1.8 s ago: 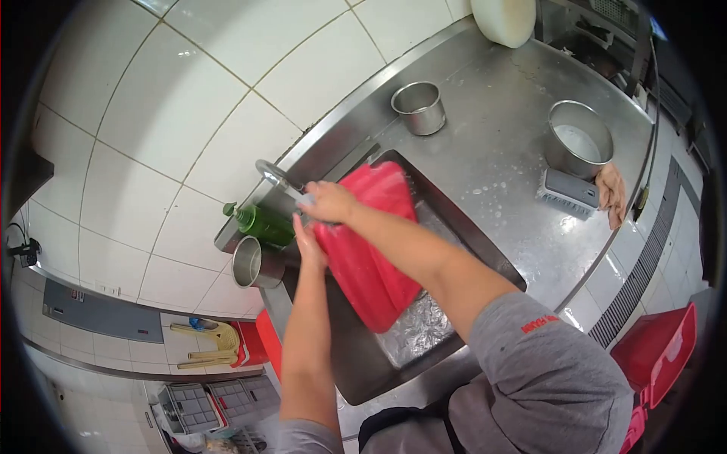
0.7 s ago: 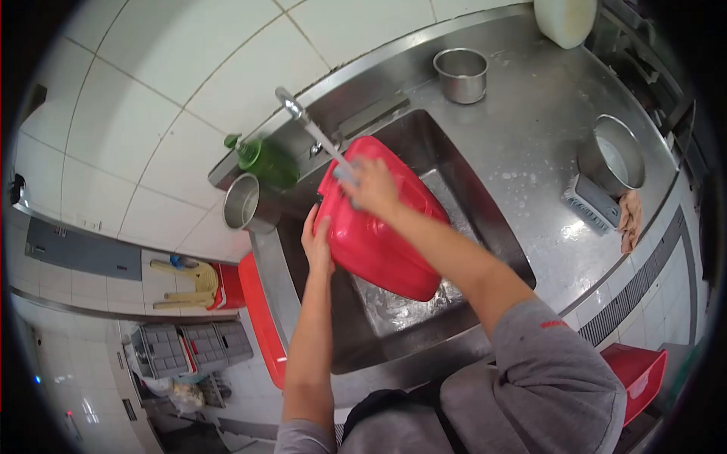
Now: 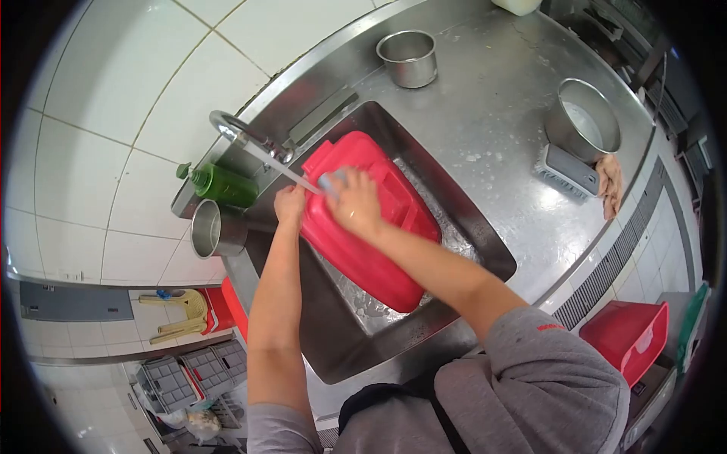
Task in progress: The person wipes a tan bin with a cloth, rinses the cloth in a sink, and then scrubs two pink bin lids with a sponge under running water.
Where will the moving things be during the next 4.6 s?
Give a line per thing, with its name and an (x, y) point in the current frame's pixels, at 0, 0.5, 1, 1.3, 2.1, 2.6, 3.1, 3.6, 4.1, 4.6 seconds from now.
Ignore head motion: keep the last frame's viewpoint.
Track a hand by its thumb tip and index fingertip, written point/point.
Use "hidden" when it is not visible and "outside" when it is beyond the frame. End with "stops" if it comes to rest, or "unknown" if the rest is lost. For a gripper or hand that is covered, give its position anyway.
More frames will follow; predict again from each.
pink bin lid: (370, 221) (368, 203) (349, 254) (341, 269) (352, 240) (345, 213) (349, 204) (272, 278) (317, 245) (360, 225)
blue sponge with green scouring side: (332, 182) (361, 143) (314, 225) (331, 201) (405, 253) (385, 235) (461, 213) (526, 194) stops
left hand: (302, 175)/(300, 191) (322, 182)/(309, 190) (293, 287)/(299, 293) (294, 315)/(301, 319) (306, 278)/(317, 283) (306, 229)/(299, 225) (315, 151)/(301, 154) (229, 266)/(245, 260) (287, 339)/(289, 330) (274, 155)/(314, 149)
right hand: (331, 197)/(331, 175) (363, 154)/(367, 138) (315, 237)/(311, 218) (327, 207)/(329, 198) (396, 258)/(411, 246) (378, 249)/(374, 222) (505, 195)/(501, 175) (387, 244)/(388, 258) (416, 193)/(385, 196) (376, 232)/(378, 225)

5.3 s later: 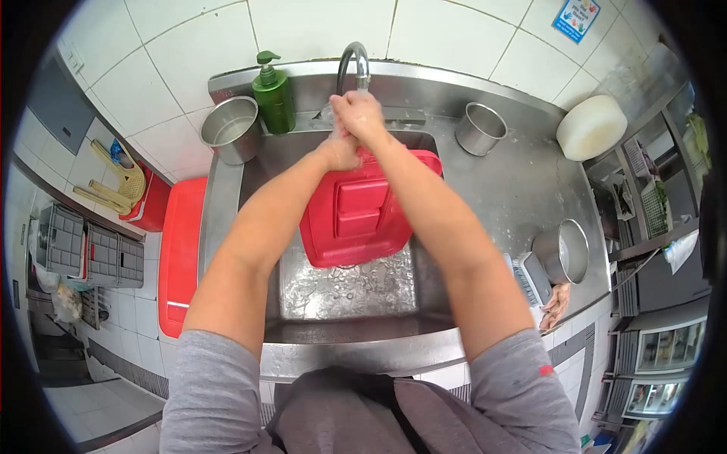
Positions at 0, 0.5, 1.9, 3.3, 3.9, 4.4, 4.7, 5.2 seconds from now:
pink bin lid: (361, 207) (396, 196) (310, 205) (131, 219) hidden hidden hidden hidden
left hand: (354, 156)/(363, 144) (394, 129)/(386, 122) (216, 167)/(216, 159) (95, 217)/(90, 209) (214, 292)/(212, 274) (480, 301)/(485, 280) (561, 429)/(580, 426) (505, 376)/(511, 372)
right hand: (336, 95)/(339, 101) (447, 170)/(453, 166) (400, 254)/(404, 255) (340, 278)/(339, 273) (428, 334)/(430, 327) (465, 403)/(469, 401) (481, 433)/(480, 431) (490, 443)/(491, 442)

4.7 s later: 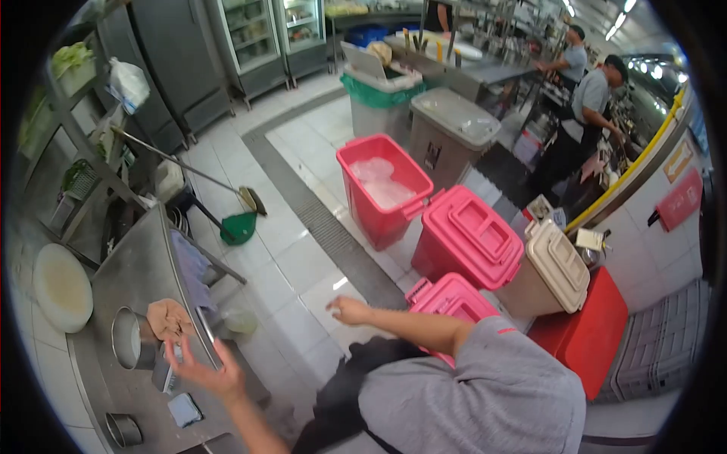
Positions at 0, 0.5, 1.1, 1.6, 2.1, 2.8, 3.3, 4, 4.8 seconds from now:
pink bin lid: (474, 235) (474, 235) (474, 235) (483, 225) (493, 230) (542, 276) outside outside hidden
pink bin lid: (454, 309) (454, 309) (454, 309) (454, 309) (454, 309) (454, 309) (454, 309) (461, 340) (455, 339)
left hand: (210, 342)/(181, 336) (271, 304)/(264, 296) (370, 181)/(371, 180) (449, 199)/(441, 192) (446, 198)/(438, 191) (462, 255)/(466, 262) (440, 286)/(447, 291) (430, 305)/(423, 309) (427, 288)/(417, 296)
right hand: (330, 316)/(331, 312) (348, 270)/(349, 262) (453, 245)/(454, 246) (515, 275)/(512, 287) (508, 273)/(502, 286) (508, 301)/(511, 317) outside outside (461, 381)/(446, 378)

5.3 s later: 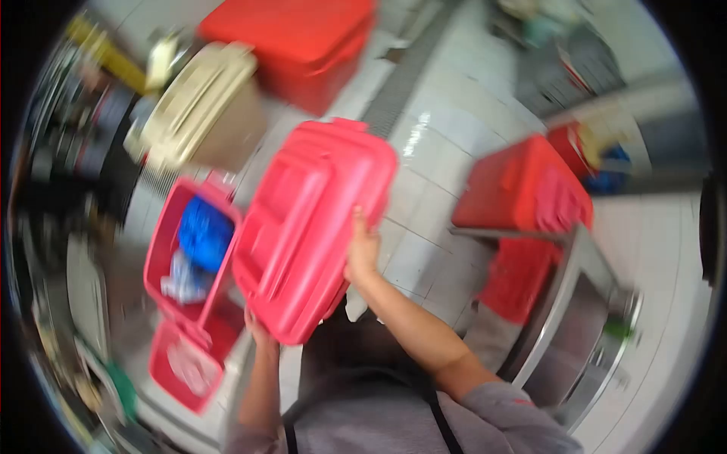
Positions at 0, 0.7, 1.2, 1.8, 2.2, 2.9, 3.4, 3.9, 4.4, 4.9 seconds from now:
pink bin lid: (309, 227) (629, 316) (596, 346) (580, 364) (572, 379) (575, 368) (602, 364) (588, 358) (584, 344) (577, 342)
blue sponge with green scouring side: (500, 436) (500, 436) (500, 436) outside outside (598, 362) (618, 376) (614, 359) (619, 348) (603, 356)
left hand: (247, 304)/(259, 291) (671, 313)/(667, 312) (635, 333)/(630, 335) (619, 352)/(613, 354) (599, 375)/(595, 375) (611, 351)/(600, 354) (630, 357)/(620, 360) (625, 347)/(614, 345) (628, 340)/(618, 338) (620, 337)/(616, 328)
right hand: (361, 209)/(353, 213) (594, 396)/(595, 392) (607, 379)/(601, 378) (517, 453)/outside outside (598, 361)/(604, 365) (619, 372)/(619, 371) (616, 356)/(618, 361) (619, 351)/(621, 354) (604, 353)/(607, 361)

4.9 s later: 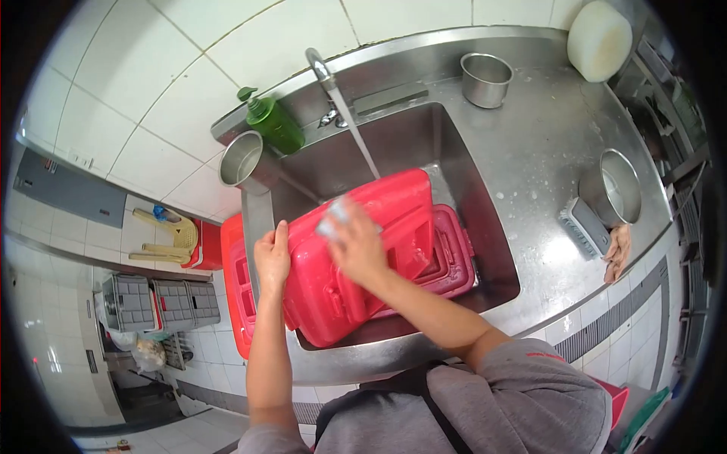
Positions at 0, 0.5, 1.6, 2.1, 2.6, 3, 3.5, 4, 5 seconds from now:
pink bin lid: (358, 255) (361, 243) (385, 216) (391, 212) (355, 208) (345, 218) (339, 222) (356, 206) (345, 247)
blue sponge with green scouring side: (334, 218) (435, 165) (366, 104) (385, 100) (394, 91) (334, 181) (340, 167) (373, 120) (328, 186)
left hand: (281, 221)/(284, 247) (305, 236)/(297, 240) (340, 117)/(345, 130) (360, 105)/(356, 117) (273, 179)/(290, 182) (301, 145)/(297, 149) (296, 183)/(290, 181) (298, 235)/(291, 228) (260, 258)/(275, 267)
right hand: (332, 239)/(331, 213) (442, 146)/(429, 150) (356, 122)/(357, 103) (377, 119)/(386, 95) (389, 91)/(398, 82) (329, 165)/(339, 158) (337, 173)/(342, 154) (358, 101)/(358, 108) (323, 186)/(319, 179)

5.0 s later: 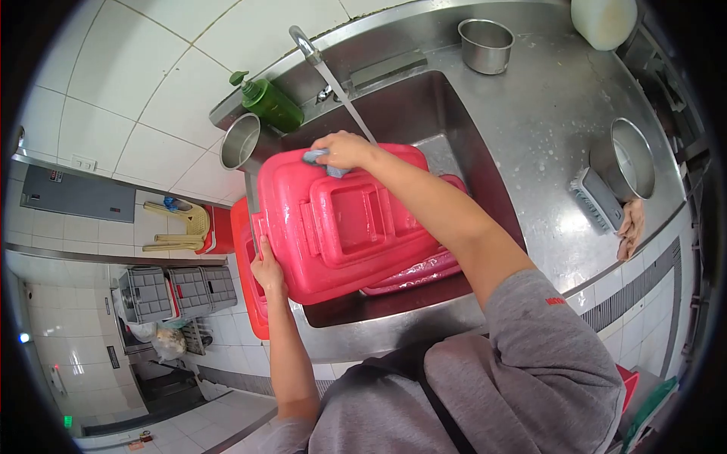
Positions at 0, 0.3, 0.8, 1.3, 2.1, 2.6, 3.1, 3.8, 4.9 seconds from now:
pink bin lid: (423, 259) (423, 259) (423, 259) (423, 259) (423, 259) (423, 259) (406, 236) (349, 234) (251, 408)
pink bin lid: (346, 221) (349, 227) (348, 231) (345, 233) (341, 225) (348, 125) (361, 126) (369, 135) (420, 213)
blue sponge with green scouring side: (325, 161) (347, 220) (398, 202) (396, 211) (301, 144) (429, 80) (401, 69) (410, 95) (455, 229)
left hand: (262, 238)/(278, 246) (260, 239)/(278, 247) (264, 250)/(278, 256) (263, 255)/(277, 257) (282, 207)/(281, 222) (311, 154)/(304, 149) (365, 272)/(365, 275) (327, 239)/(335, 241) (151, 271)/(158, 259)
right hand: (320, 161)/(316, 154) (356, 230)/(345, 225) (396, 202)/(392, 195) (401, 216)/(400, 210) (299, 171)/(296, 129) (404, 75)/(413, 67) (377, 64)/(389, 64) (386, 91)/(403, 86) (437, 219)/(437, 210)

